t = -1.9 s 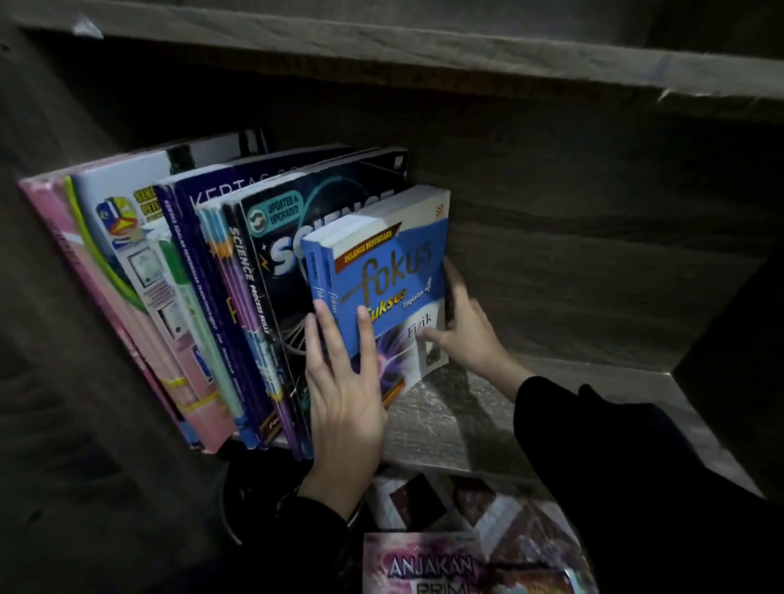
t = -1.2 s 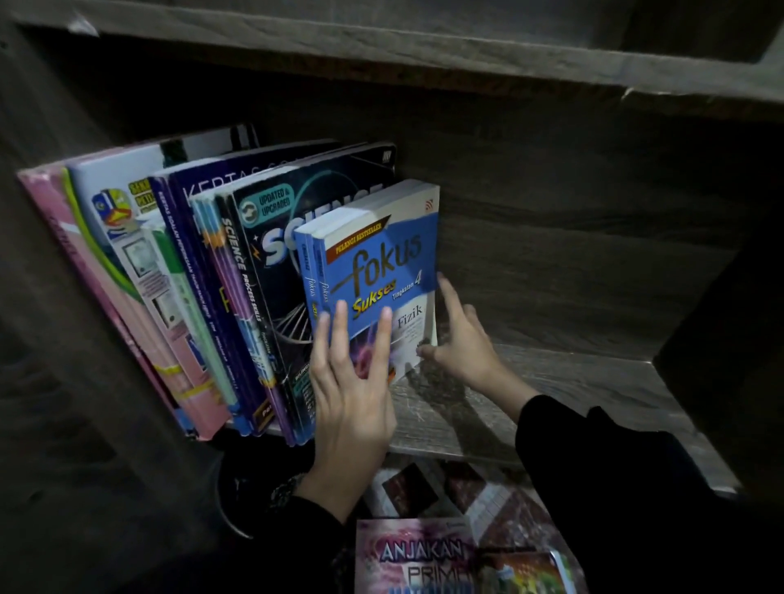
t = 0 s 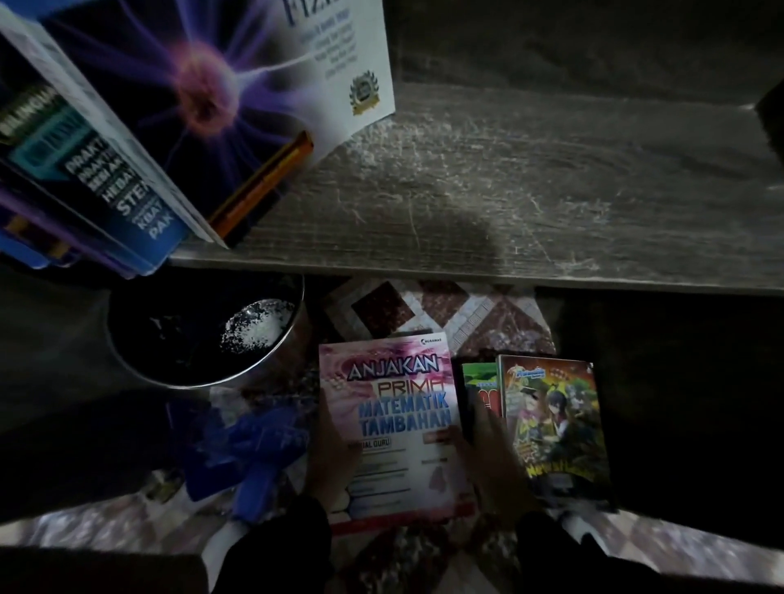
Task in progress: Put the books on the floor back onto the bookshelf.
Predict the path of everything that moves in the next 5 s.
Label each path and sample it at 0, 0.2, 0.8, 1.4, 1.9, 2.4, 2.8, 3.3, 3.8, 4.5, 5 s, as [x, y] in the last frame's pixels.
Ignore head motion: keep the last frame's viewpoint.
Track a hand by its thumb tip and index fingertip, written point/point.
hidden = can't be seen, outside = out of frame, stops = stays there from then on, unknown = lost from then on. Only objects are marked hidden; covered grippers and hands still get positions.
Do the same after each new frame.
book stack with pink Anjakan Prima cover: [394, 429] [396, 430] [394, 432] [417, 450] [519, 458] outside outside [353, 7] outside [308, 105] [308, 105]
comic stack with Newsflash cover: [551, 429] [551, 429] [551, 429] [551, 429] hidden hidden hidden hidden hidden [541, 427] [515, 434]
left hand: [375, 442]/[342, 394] [367, 441]/[350, 388] [358, 438]/[333, 388] [380, 450]/[367, 409] outside/[373, 406] unknown
right hand: [441, 420]/[461, 394] [428, 440]/[451, 395] [418, 440]/[443, 389] [448, 476]/[447, 440] outside/[624, 421] unknown

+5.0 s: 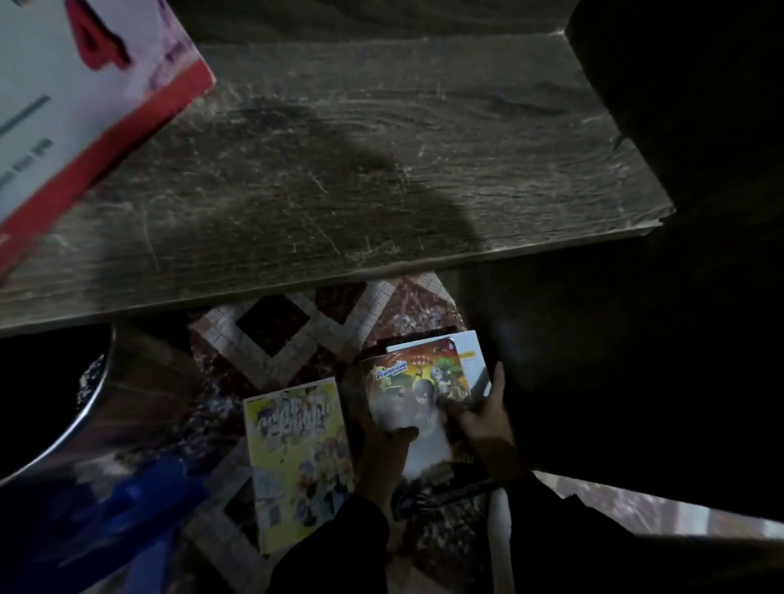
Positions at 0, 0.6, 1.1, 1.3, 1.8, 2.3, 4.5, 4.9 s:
comic stack with Newsflash cover: [426, 423] [421, 422] [397, 447] [392, 442] [393, 445] outside [249, 61] [249, 61]
left hand: [414, 429]/[361, 374] [417, 427]/[357, 370] [379, 446]/[323, 404] [363, 453]/[306, 391] outside/[230, 539] unknown
right hand: [433, 402]/[496, 363] [425, 418]/[468, 364] [394, 450]/[442, 399] [399, 470]/[410, 397] unknown

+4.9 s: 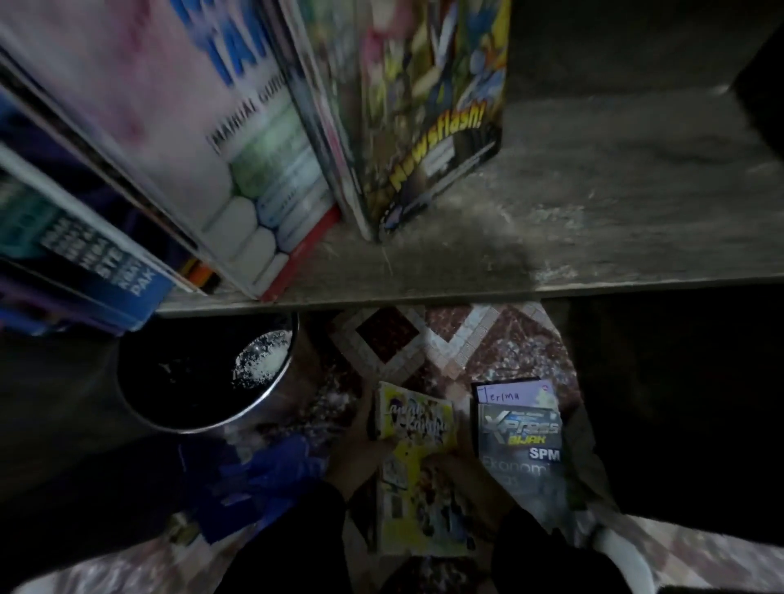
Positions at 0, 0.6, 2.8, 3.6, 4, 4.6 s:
comic stack with yellow and white cover: hidden outside [455, 31] stops
grey Ekonomi book and purple novel bundle: [522, 459] hidden hidden [523, 485] outside outside

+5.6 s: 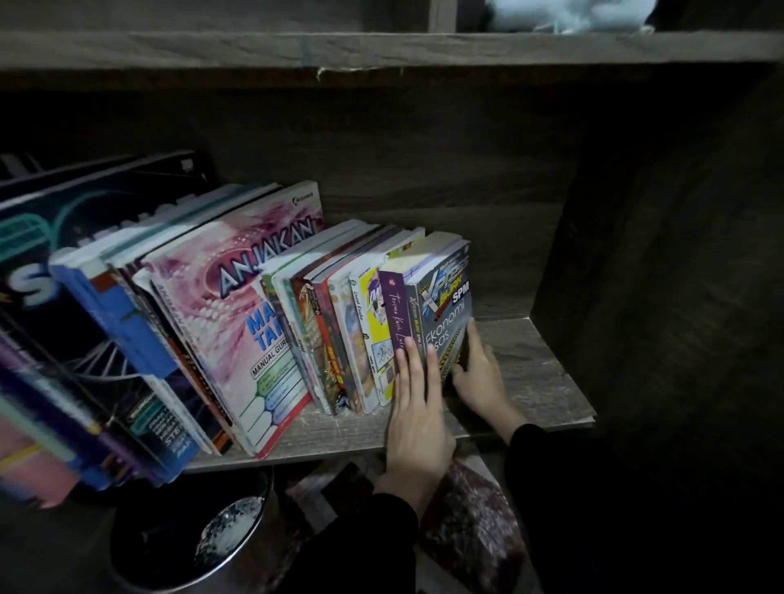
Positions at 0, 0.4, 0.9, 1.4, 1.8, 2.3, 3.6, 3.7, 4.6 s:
book stack with pink Anjakan Prima cover: [233, 318] [233, 318] [233, 318] [233, 318] [233, 318] [233, 318] [220, 329] [219, 321] outside
comic stack with Newsflash cover: [309, 337] [309, 337] [309, 337] [309, 337] [309, 337] [309, 337] [310, 349] [308, 347] [209, 338]
comic stack with yellow and white cover: [365, 331] [365, 331] [365, 331] [365, 331] [365, 331] [365, 331] [337, 347] [333, 348] [178, 344]
grey Ekonomi book and purple novel bundle: [431, 316] [425, 315] [406, 322] [406, 322] [406, 322] [406, 322] [404, 331] [400, 332] [302, 323]
left hand: [426, 413]/[425, 343] [387, 410]/[393, 346] [106, 420]/outside [142, 405]/[41, 375] [133, 405]/[47, 376] [273, 373]/[226, 318] [277, 376]/[122, 349] [297, 372]/[154, 340] [141, 417]/[24, 395]
right hand: [453, 365]/[473, 319] [419, 367]/[454, 315] [203, 423]/[248, 345] [155, 410]/[236, 329] [170, 415]/[241, 342] [332, 361]/[355, 322] [410, 306]/[395, 322] [409, 310]/[381, 330] [212, 441]/[243, 402]

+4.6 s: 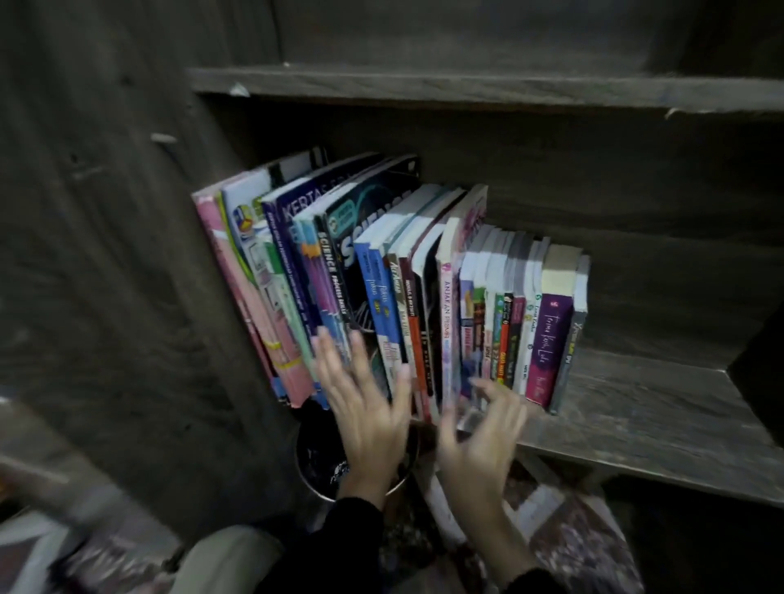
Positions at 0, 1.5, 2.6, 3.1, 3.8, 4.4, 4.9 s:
book stack with pink Anjakan Prima cover: [439, 312] [439, 312] [439, 312] [439, 312] [439, 312] [442, 353] [448, 352]
blue Fokus biology textbook: hidden [262, 256] [234, 389] [315, 543] [319, 424] [307, 370] [370, 300]
left hand: [403, 361]/[347, 323] [266, 277]/[246, 197] [228, 323]/[214, 243] [299, 347]/[328, 296] [290, 229]/[296, 156] [272, 181]/[285, 128] [364, 190]/[374, 123]
right hand: [450, 396]/[473, 372] [291, 273]/[293, 227] [332, 251]/[312, 185] [379, 281]/[396, 228] [410, 286]/[436, 240] [427, 282]/[435, 234] [432, 284]/[442, 235]

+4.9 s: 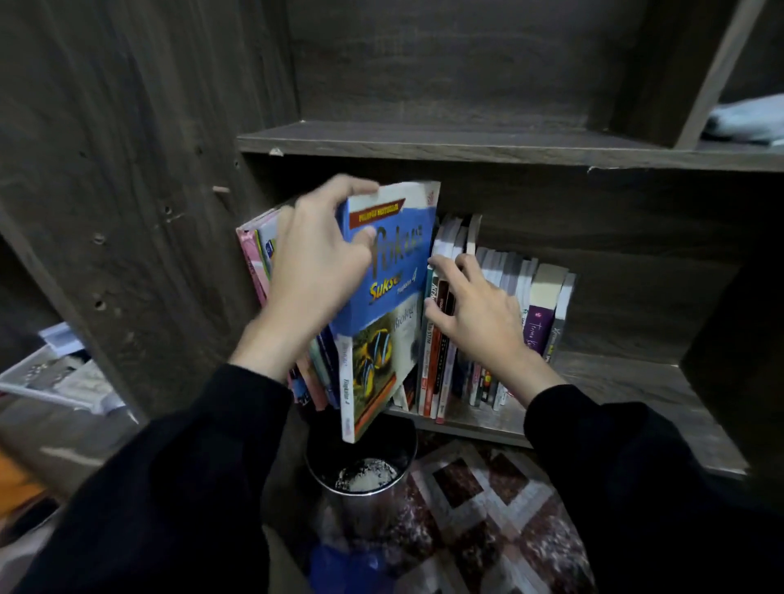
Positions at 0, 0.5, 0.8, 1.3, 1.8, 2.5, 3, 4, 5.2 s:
blue Fokus physics textbook bundle: [383, 257] [383, 257] [383, 257] [383, 257] [383, 257] [383, 257] [388, 319] [384, 327] [384, 264]
book stack with pink Anjakan Prima cover: [441, 349] [441, 360] [435, 360] [434, 359] [434, 351] [432, 348] [433, 351] [429, 351] [450, 273]
comic stack with yellow and white cover: [523, 291] [523, 291] [523, 291] [523, 291] [523, 291] [523, 291] [523, 291] [523, 291] [513, 363]
grey Ekonomi book and purple novel bundle: [545, 318] [545, 318] [545, 318] [545, 318] [545, 318] [545, 318] [545, 318] [545, 318] [545, 377]
blue Fokus biology textbook: [382, 306] [401, 335] [388, 342] [403, 332] [402, 322] [393, 288] [409, 328] [401, 336] [405, 263]
yellow and grey Cerita Hantu book: hidden hidden hidden hidden hidden hidden hidden [358, 361] [419, 413]
left hand: [377, 228]/[384, 183] [384, 315]/[360, 270] [423, 429]/[367, 390] [463, 429]/[413, 377] [451, 403]/[399, 362] [394, 324]/[359, 279] [381, 325]/[365, 258] [345, 336]/[318, 295] [401, 321]/[413, 293]
right hand: [427, 295]/[433, 257] [421, 297]/[428, 259] [410, 295]/[412, 259] [406, 292]/[406, 259] [409, 292]/[408, 255] [387, 291]/[356, 233] [405, 294]/[377, 252] [388, 280]/[365, 243] [507, 309]/[513, 284]

